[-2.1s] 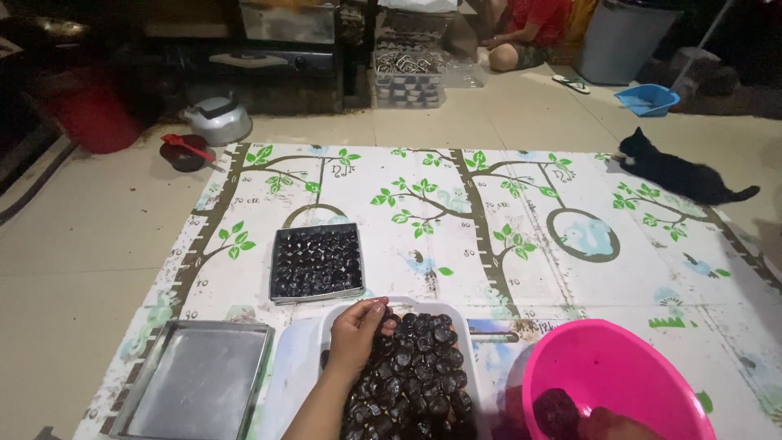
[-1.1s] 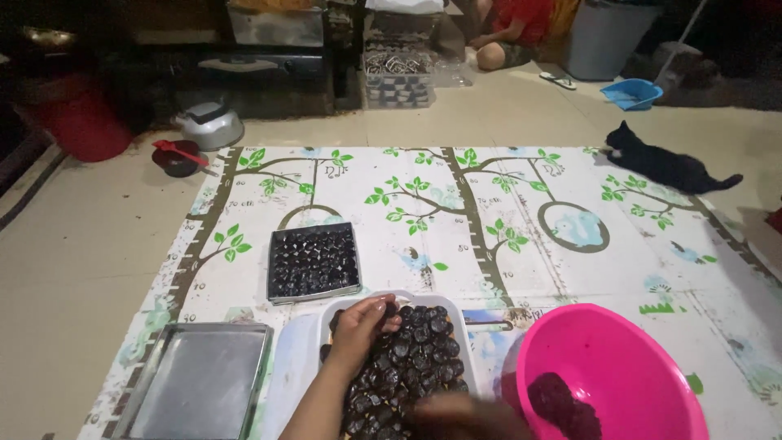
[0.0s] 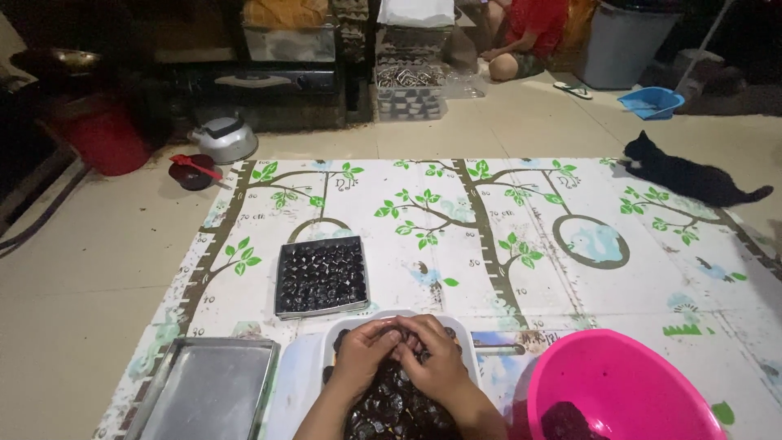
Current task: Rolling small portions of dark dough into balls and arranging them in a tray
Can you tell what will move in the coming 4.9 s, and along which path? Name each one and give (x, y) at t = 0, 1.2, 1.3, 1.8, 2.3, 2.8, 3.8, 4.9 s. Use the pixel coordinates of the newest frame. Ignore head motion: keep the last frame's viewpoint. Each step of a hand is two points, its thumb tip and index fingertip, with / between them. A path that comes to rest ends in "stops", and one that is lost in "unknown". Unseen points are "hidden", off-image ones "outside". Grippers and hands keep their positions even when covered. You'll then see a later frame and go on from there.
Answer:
left hand: (395, 338)/(401, 324) (391, 335)/(394, 321) (388, 332)/(391, 320) (397, 336)/(400, 324) (406, 420)/(426, 387) (336, 386)/(376, 351) outside/(437, 399) (361, 415)/(376, 397)
right hand: (402, 349)/(398, 319) (414, 344)/(407, 323) (423, 351)/(417, 328) outside/(648, 425) (387, 429)/(386, 374) outside/(342, 392) (353, 424)/(374, 343) outside/(371, 366)

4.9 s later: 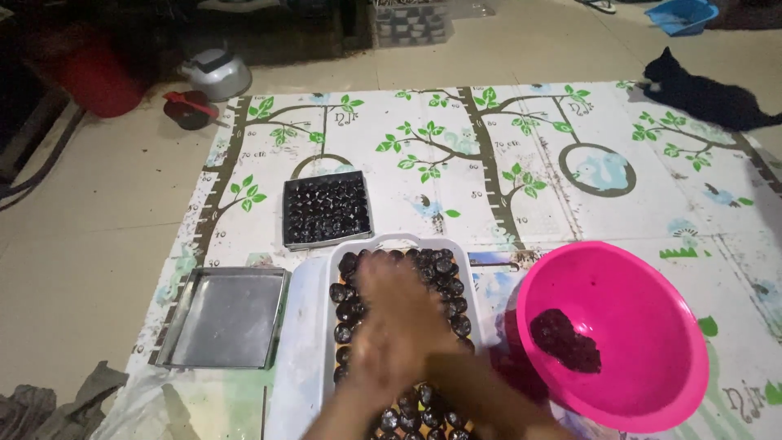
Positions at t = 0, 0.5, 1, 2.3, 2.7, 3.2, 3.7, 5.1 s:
small dark dough portion: hidden hidden (386, 334) (386, 263) (391, 261) (394, 257) (393, 256) (396, 267)
left hand: (363, 314)/(377, 303) (416, 346)/(415, 320) (306, 278)/(379, 262) (381, 252)/(391, 252) (388, 263)/(385, 236) (394, 266)/(386, 250) (393, 266)/(386, 258) (390, 267)/(388, 260)
right hand: (368, 344)/(369, 267) (346, 338)/(370, 279) (352, 366)/(350, 282) (394, 273)/(393, 239) (397, 264)/(396, 253) (396, 262)/(395, 248) (400, 261)/(402, 243) (388, 277)/(385, 251)

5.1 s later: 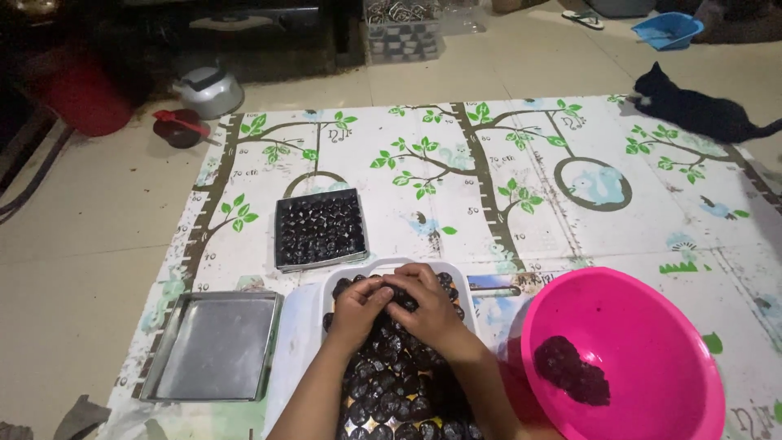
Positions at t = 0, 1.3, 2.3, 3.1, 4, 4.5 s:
small dark dough portion: (396, 292) (388, 282) (392, 291) (416, 359) hidden hidden
left hand: (389, 293)/(387, 284) (386, 290)/(381, 270) (380, 289)/(382, 271) (319, 285)/(355, 261) (251, 379)/(295, 344) outside/(281, 396)
right hand: (387, 304)/(385, 277) (392, 292)/(393, 275) (394, 297)/(393, 279) (419, 367)/(421, 347) outside/(452, 425) (594, 395)/(573, 373)

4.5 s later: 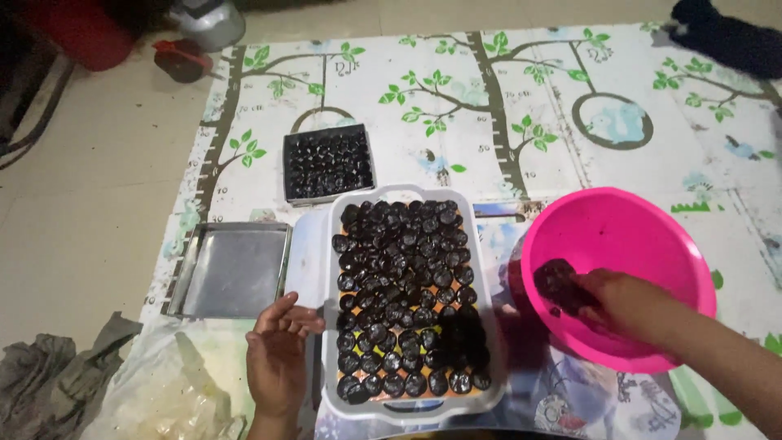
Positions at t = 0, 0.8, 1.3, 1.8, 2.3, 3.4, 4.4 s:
left hand: (251, 331)/(294, 297) (278, 319)/(298, 301) (280, 314)/(298, 301) (299, 300)/(317, 289) (289, 274)/(306, 262) (396, 200)/(415, 193) (399, 211)/(406, 215)
right hand: (592, 310)/(574, 291) (594, 315)/(588, 300) (592, 320)/(589, 313) (596, 309)/(587, 307) (572, 307)/(576, 306) (414, 226)/(406, 204) (400, 225)/(397, 201)

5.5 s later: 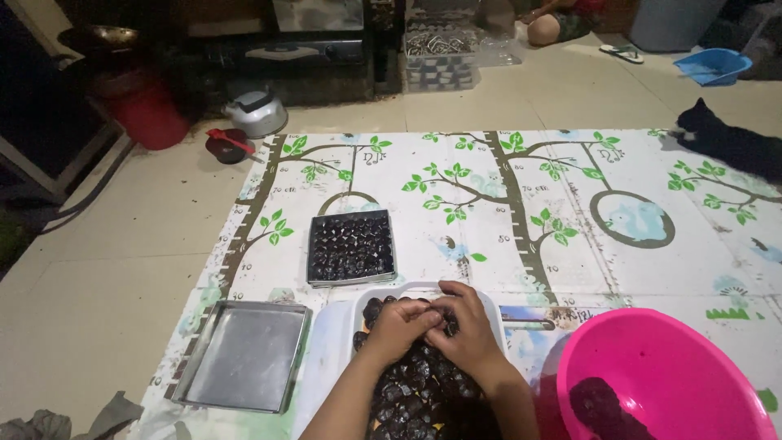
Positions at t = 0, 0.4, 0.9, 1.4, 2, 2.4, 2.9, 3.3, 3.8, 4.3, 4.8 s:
small dark dough portion: (441, 315) (442, 318) (435, 313) (434, 314) (438, 323) (440, 322) (427, 317) (425, 315) (435, 321) (440, 324) (438, 317)
left hand: (436, 317)/(440, 317) (437, 317)/(441, 314) (432, 312)/(434, 320) (427, 312)/(432, 319) (430, 318)/(438, 318) (429, 319)/(438, 307) (424, 311)/(432, 313) (421, 307)/(429, 314) (429, 316)/(431, 326) (432, 322)/(439, 322) (427, 316)/(436, 312)

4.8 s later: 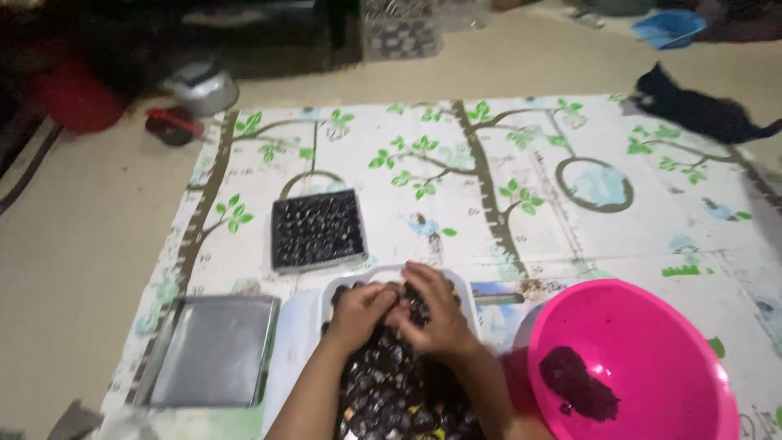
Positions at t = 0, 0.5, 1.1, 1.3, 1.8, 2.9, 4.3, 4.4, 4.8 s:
left hand: (393, 297)/(402, 292) (397, 297)/(403, 294) (396, 299)/(402, 291) (396, 297)/(400, 299) (395, 297)/(402, 286) (406, 303)/(406, 309) (400, 300)/(399, 285) (398, 295)/(397, 285) (395, 293)/(393, 275)
right hand: (393, 315)/(403, 272) (393, 314)/(393, 284) (395, 310)/(398, 286) (395, 311)/(392, 288) (400, 310)/(409, 305) (396, 309)/(392, 284) (403, 299)/(407, 280) (398, 305)/(405, 278) (405, 296)/(405, 277)

